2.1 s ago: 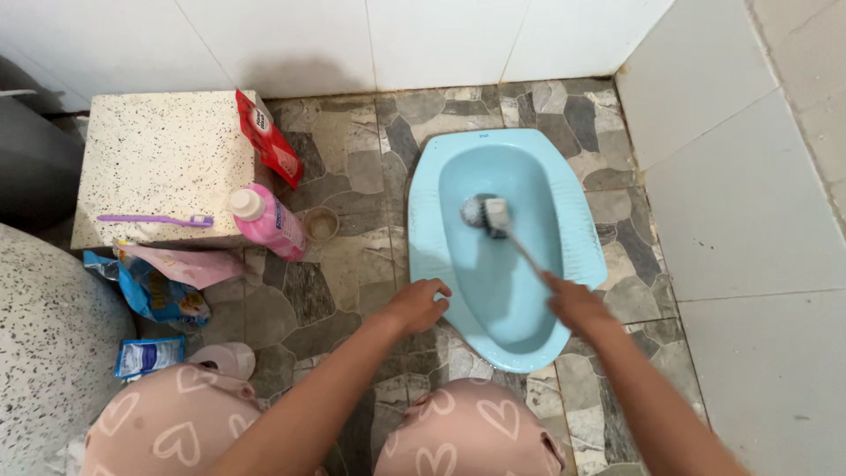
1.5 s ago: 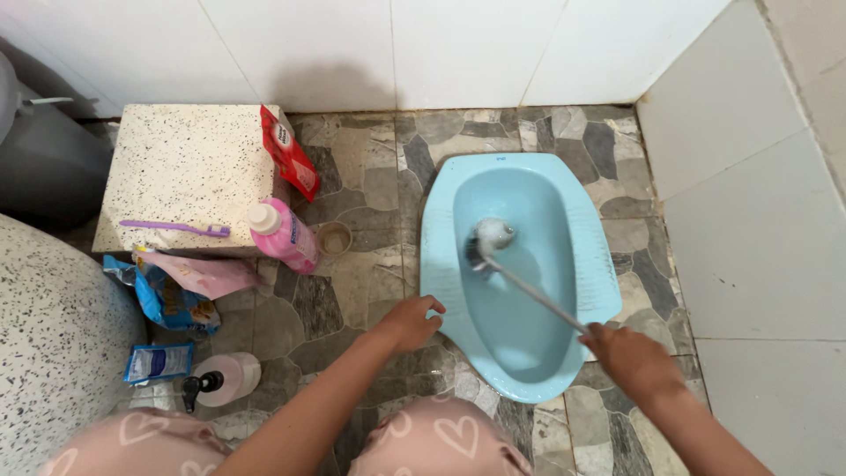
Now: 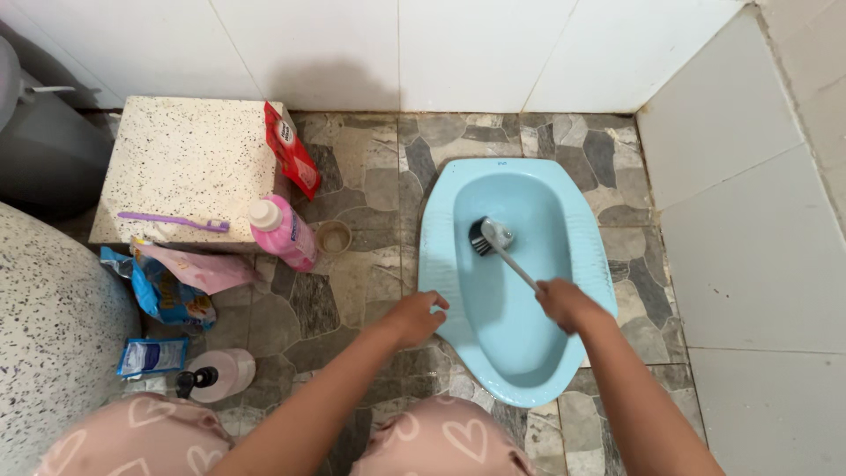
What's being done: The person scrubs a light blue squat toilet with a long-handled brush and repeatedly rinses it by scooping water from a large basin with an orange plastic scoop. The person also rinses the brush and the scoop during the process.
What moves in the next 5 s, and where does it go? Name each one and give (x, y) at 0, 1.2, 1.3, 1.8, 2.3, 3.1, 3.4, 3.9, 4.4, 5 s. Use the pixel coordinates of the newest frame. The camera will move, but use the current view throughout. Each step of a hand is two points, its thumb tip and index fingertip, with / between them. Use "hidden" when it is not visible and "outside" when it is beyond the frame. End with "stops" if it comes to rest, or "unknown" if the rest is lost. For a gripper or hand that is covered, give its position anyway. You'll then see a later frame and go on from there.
long-handled gray toilet brush: (513, 263) (503, 260) (505, 261) (483, 250) (487, 249) (527, 262) (526, 247) (520, 233) (540, 240) (527, 246)
right hand: (540, 292)/(539, 296) (523, 285)/(524, 292) (519, 282)/(520, 293) (479, 265)/(475, 274) (482, 274)/(478, 280) (576, 293)/(570, 283) (560, 272)/(563, 270) (564, 265)/(559, 261) (580, 239)/(583, 232) (561, 248)/(578, 247)

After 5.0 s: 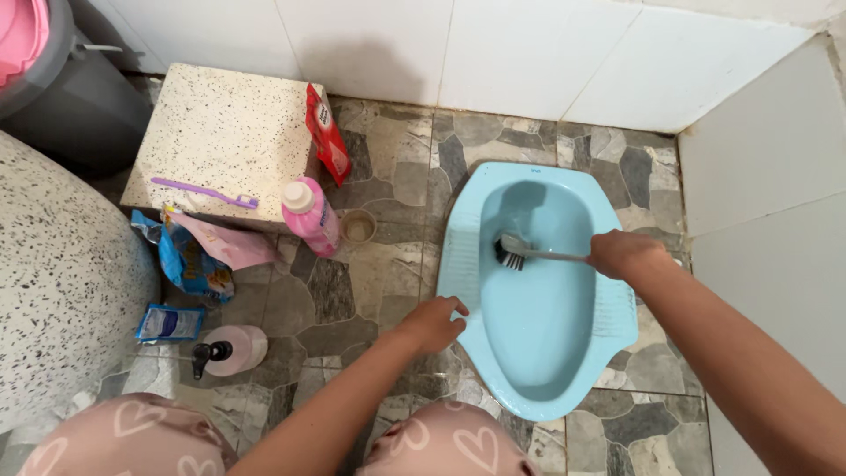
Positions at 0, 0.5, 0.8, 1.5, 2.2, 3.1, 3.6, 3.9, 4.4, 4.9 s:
long-handled gray toilet brush: (555, 257) (519, 279) (510, 265) (508, 263) (527, 264) (554, 237) (547, 240) (569, 243) (585, 255) (560, 239)
left hand: (460, 324)/(461, 314) (464, 323)/(466, 313) (466, 326)/(467, 315) (465, 326)/(467, 315) (473, 329)/(474, 320) (468, 311)/(470, 303) (473, 302)/(474, 292) (472, 298)/(475, 288) (491, 295)/(494, 284) (508, 291)/(509, 280)
right hand: (590, 263)/(607, 263) (542, 323)/(544, 331) (510, 295)/(502, 299) (507, 272)/(497, 271) (547, 295)/(546, 290) (584, 230)/(586, 229) (580, 239)/(585, 234) (623, 248)/(632, 244) (654, 274)/(636, 266) (601, 227)/(607, 221)

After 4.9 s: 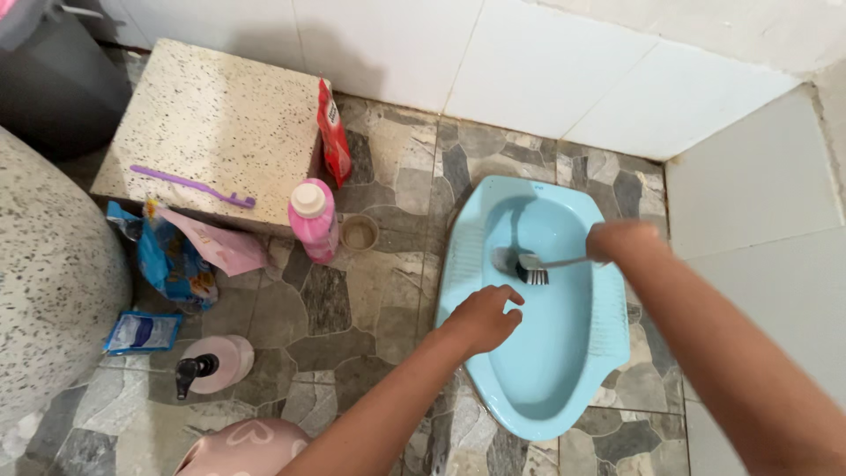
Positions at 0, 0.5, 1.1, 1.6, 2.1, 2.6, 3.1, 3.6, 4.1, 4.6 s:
long-handled gray toilet brush: (562, 263) (555, 268) (557, 284) (556, 266) (531, 304) (510, 332) (507, 297) (527, 300) (547, 306) (523, 371)
left hand: (516, 315)/(516, 303) (494, 310)/(494, 299) (499, 312)/(500, 302) (478, 308)/(479, 298) (468, 309)/(470, 300) (464, 302)/(467, 292) (461, 308)/(464, 298) (453, 311)/(455, 301) (450, 309)/(452, 298) (454, 320)/(457, 309)
right hand: (604, 253)/(609, 248) (599, 270)/(618, 275) (603, 308)/(601, 308) (584, 280)/(589, 280) (561, 343)/(557, 338) (534, 416)/(540, 394) (513, 352)/(516, 343) (548, 358)/(550, 335) (577, 375)/(577, 343) (543, 453)/(553, 415)

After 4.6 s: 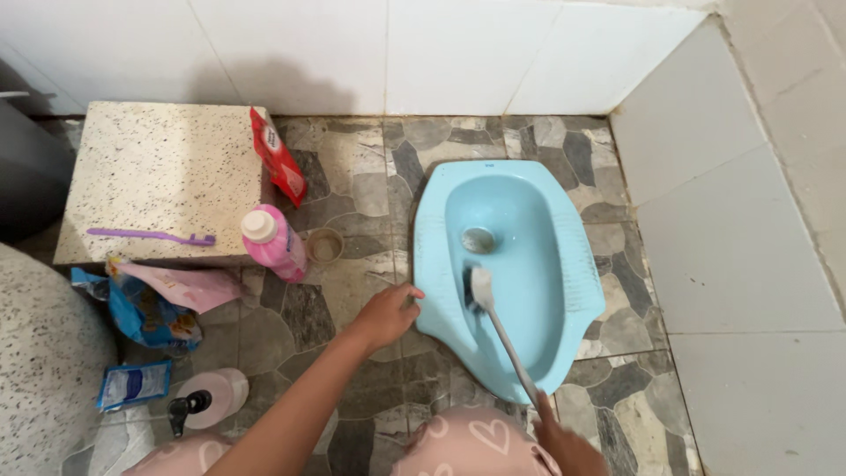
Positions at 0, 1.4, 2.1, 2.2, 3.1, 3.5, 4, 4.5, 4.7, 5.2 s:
long-handled gray toilet brush: (505, 341) (494, 328) (478, 261) (464, 265) (430, 241) (402, 259) (363, 284) (318, 312) (354, 303) (358, 297)
left hand: (417, 307)/(420, 296) (436, 318)/(438, 307) (442, 316)/(445, 306) (439, 313)/(441, 302) (400, 267)/(398, 271) (355, 278)/(361, 258) (311, 306)/(306, 294) (298, 311)/(291, 315) (295, 299)/(297, 296) (289, 288)/(293, 289)
right hand: (537, 414)/(540, 377) (521, 408)/(527, 374) (476, 282)/(468, 293) (471, 294)/(467, 292) (393, 254)/(402, 279) (238, 243)/(271, 239) outside outside outside outside

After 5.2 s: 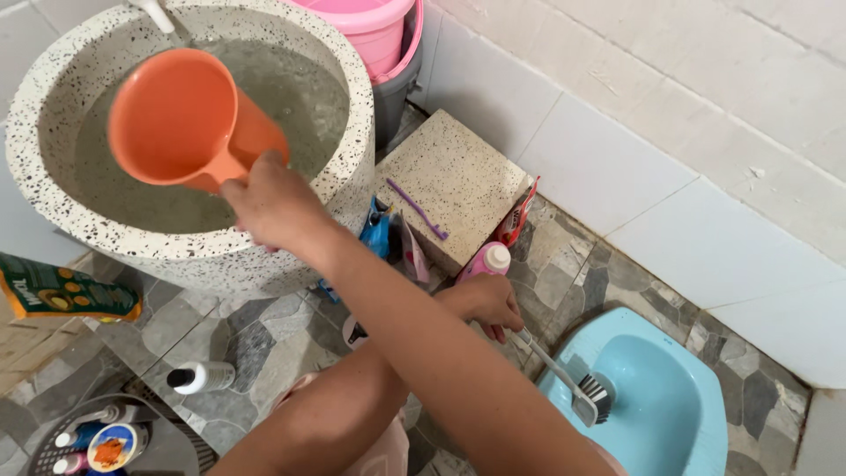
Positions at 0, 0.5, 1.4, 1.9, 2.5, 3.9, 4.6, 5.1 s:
long-handled gray toilet brush: (560, 374) (556, 368) (625, 400) (623, 404) (650, 400) (625, 403) (645, 412) (674, 424)
orange plastic water scoop: (192, 130) (282, 123) (499, 116) (802, 387) (810, 465) (702, 469) outside outside
left hand: (518, 327)/(513, 328) (523, 330)/(512, 332) (571, 330)/(560, 319) (609, 374)/(593, 367) (655, 377)/(651, 365) (606, 397)/(609, 376) (617, 398)/(624, 380) (646, 408)/(652, 387)
right hand: (233, 187)/(258, 187) (280, 190)/(280, 178) (510, 209)/(497, 188) outside outside outside outside outside

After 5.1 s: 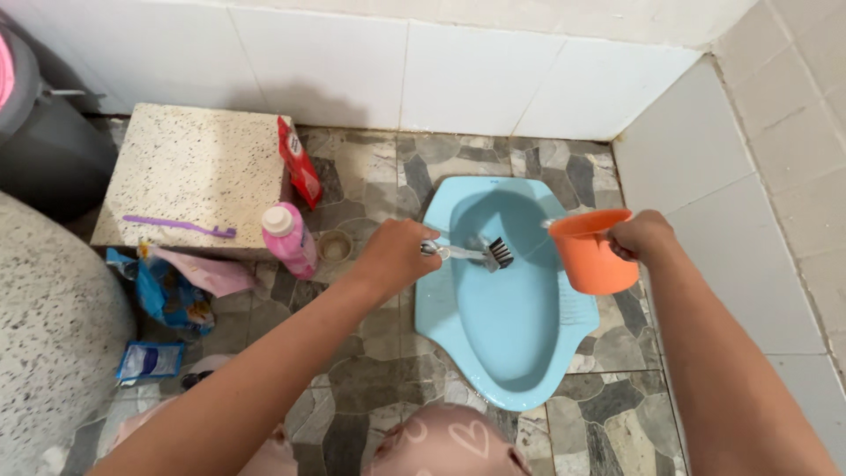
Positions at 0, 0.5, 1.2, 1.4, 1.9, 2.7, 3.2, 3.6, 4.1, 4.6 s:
long-handled gray toilet brush: (465, 253) (473, 246) (484, 259) (484, 263) (475, 277) (442, 275) (343, 316) (240, 359) (182, 385) hidden
orange plastic water scoop: (595, 251) (626, 241) (646, 314) (648, 329) (598, 344) (207, 68) outside outside outside outside
left hand: (437, 257)/(438, 235) (443, 253)/(445, 228) (449, 266)/(459, 241) (448, 272)/(457, 246) (443, 287)/(451, 261) (426, 283)/(416, 259) (350, 251)/(341, 227) (200, 353)/(187, 333) (116, 376)/(103, 362) (157, 322)/(148, 298)
right hand: (609, 232)/(615, 239) (632, 237)/(639, 245) (651, 334)/(672, 335) (648, 360)/(661, 360) (606, 403)/(605, 389) (305, 165)/(308, 136) outside/(20, 196) outside outside outside

